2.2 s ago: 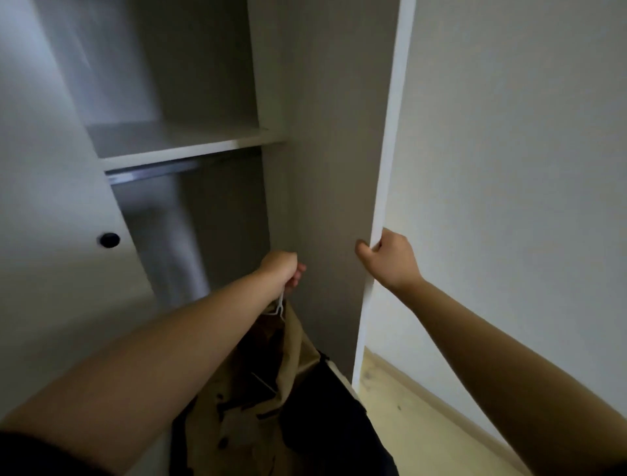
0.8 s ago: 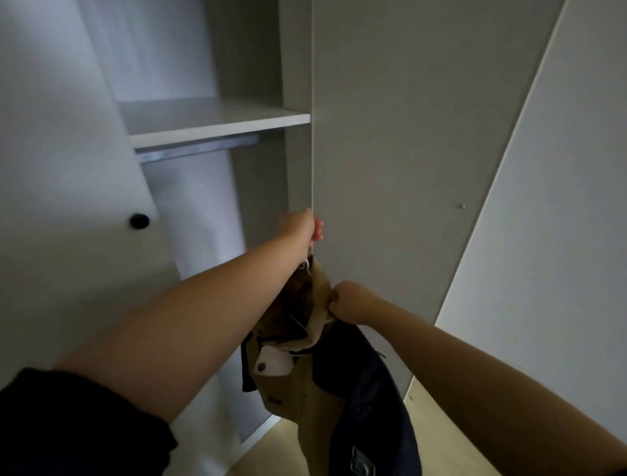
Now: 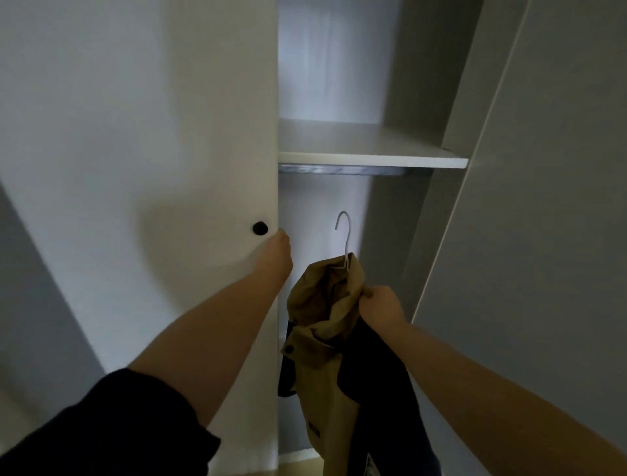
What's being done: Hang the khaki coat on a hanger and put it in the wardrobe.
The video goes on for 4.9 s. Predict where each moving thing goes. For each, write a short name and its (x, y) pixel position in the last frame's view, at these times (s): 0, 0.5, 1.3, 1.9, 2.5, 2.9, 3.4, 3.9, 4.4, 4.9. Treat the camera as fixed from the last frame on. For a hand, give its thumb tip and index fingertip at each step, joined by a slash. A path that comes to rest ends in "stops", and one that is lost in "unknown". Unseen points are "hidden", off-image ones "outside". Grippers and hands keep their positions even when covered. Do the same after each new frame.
khaki and black coat on a hanger: (348, 378) (321, 394) (191, 475) (179, 463) (230, 363) (219, 336) (190, 318) (197, 346) (196, 352) (199, 306)
white wardrobe door: (167, 216) (129, 265) outside outside stops
left hand: (265, 266)/(269, 256) (223, 354)/(221, 371) outside outside (162, 290)/(158, 317) (160, 240)/(160, 258) (157, 226)/(160, 242) (148, 256)/(154, 272) (153, 258)/(156, 274) (140, 220)/(147, 239)
right hand: (367, 298)/(366, 311) (303, 330)/(298, 346) outside (64, 473)/(76, 440) (197, 291)/(192, 312) (206, 255)/(208, 261) (200, 241)/(196, 244) (189, 259)/(186, 264) (200, 257)/(196, 261) (190, 226)/(188, 228)

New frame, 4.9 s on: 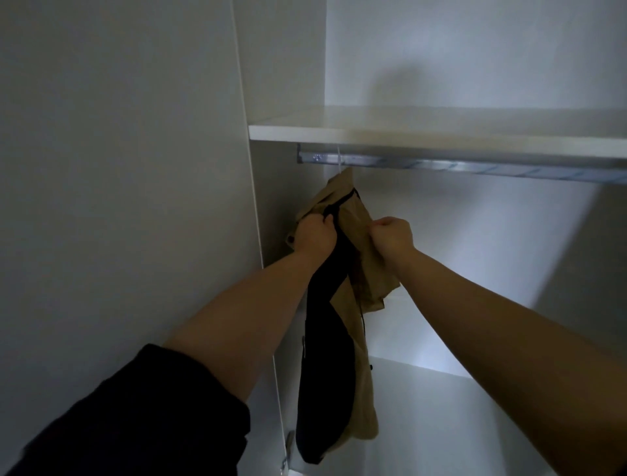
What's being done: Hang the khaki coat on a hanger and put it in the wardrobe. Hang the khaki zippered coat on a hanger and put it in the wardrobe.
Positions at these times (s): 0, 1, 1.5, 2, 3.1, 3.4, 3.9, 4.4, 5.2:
khaki and black coat on a hanger: (338, 309) (339, 315) (330, 289) (330, 289) hidden hidden hidden hidden hidden
left hand: (326, 216)/(329, 238) (357, 243)/(350, 228) (491, 332)/(471, 275) unknown
right hand: (376, 230)/(370, 231) (384, 256)/(385, 253) (508, 355)/(538, 297) unknown

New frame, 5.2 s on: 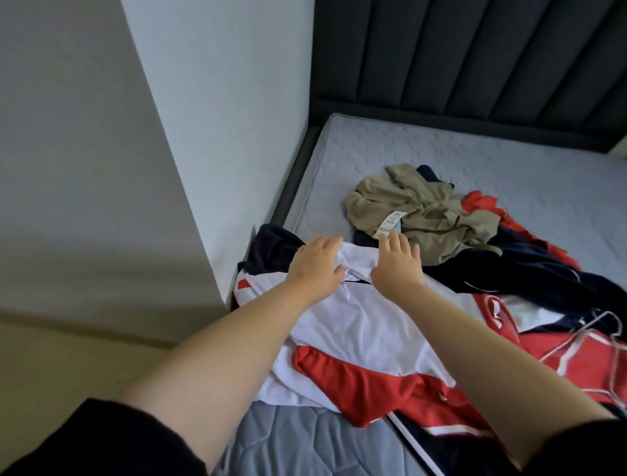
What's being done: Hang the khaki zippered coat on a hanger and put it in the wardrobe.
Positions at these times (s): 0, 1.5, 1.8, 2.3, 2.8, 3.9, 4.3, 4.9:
khaki zippered coat: (419, 213) (361, 249) (352, 263) (345, 263) (347, 254) outside outside outside
left hand: (340, 261)/(338, 235) (294, 273)/(295, 279) (287, 287)/(292, 296) (272, 322)/(282, 311) (241, 271)/(269, 251) outside unknown
right hand: (375, 266)/(385, 230) (336, 308)/(332, 311) (319, 348)/(305, 341) (330, 311)/(317, 302) (315, 272)/(314, 230) unknown

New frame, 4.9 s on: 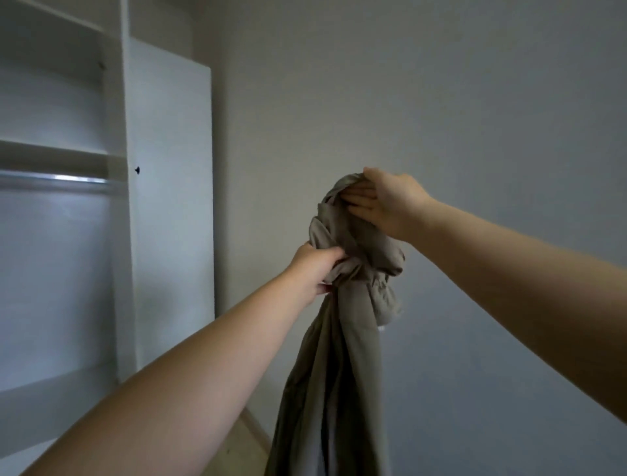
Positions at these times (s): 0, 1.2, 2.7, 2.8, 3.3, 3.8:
khaki zippered coat: (338, 329) (398, 366) (382, 424) (383, 428) (395, 436) (445, 445)
left hand: (345, 252)/(338, 247) (309, 226)/(314, 229) (369, 302)/(379, 307) (372, 305)/(381, 307) (342, 334)/(352, 344) (409, 367)/(395, 371)
right hand: (361, 172)/(343, 186) (392, 280)/(401, 273) (404, 286)/(415, 333) (392, 323)/(404, 349) (452, 271)/(448, 280) (440, 256)/(435, 257)

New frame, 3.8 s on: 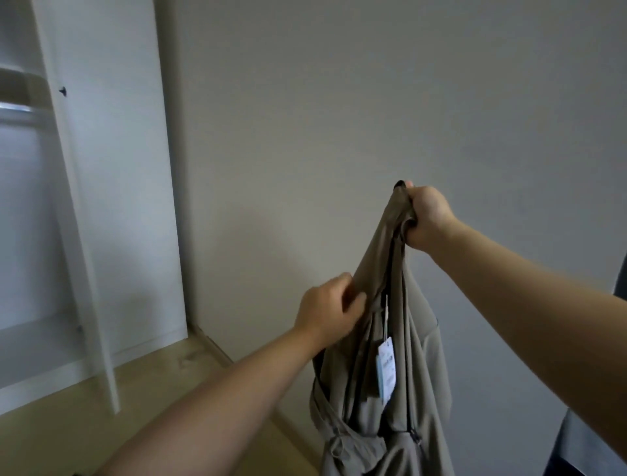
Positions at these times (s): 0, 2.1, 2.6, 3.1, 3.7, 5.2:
khaki zippered coat: (387, 358) (385, 373) (389, 370) (397, 382) (396, 388) (387, 375)
left hand: (361, 294)/(348, 299) (309, 299)/(314, 300) (377, 305)/(374, 313) (396, 300)/(400, 309) (388, 310)/(379, 306) (329, 236)/(341, 239)

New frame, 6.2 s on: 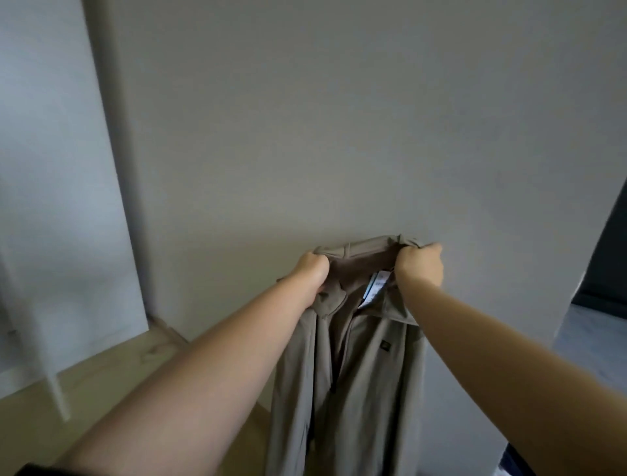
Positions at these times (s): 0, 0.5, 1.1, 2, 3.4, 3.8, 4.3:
khaki zippered coat: (353, 363) (529, 449) outside outside outside outside outside
left hand: (320, 263)/(325, 261) (488, 190)/(452, 174) outside outside outside outside outside
right hand: (416, 255)/(421, 254) outside unknown

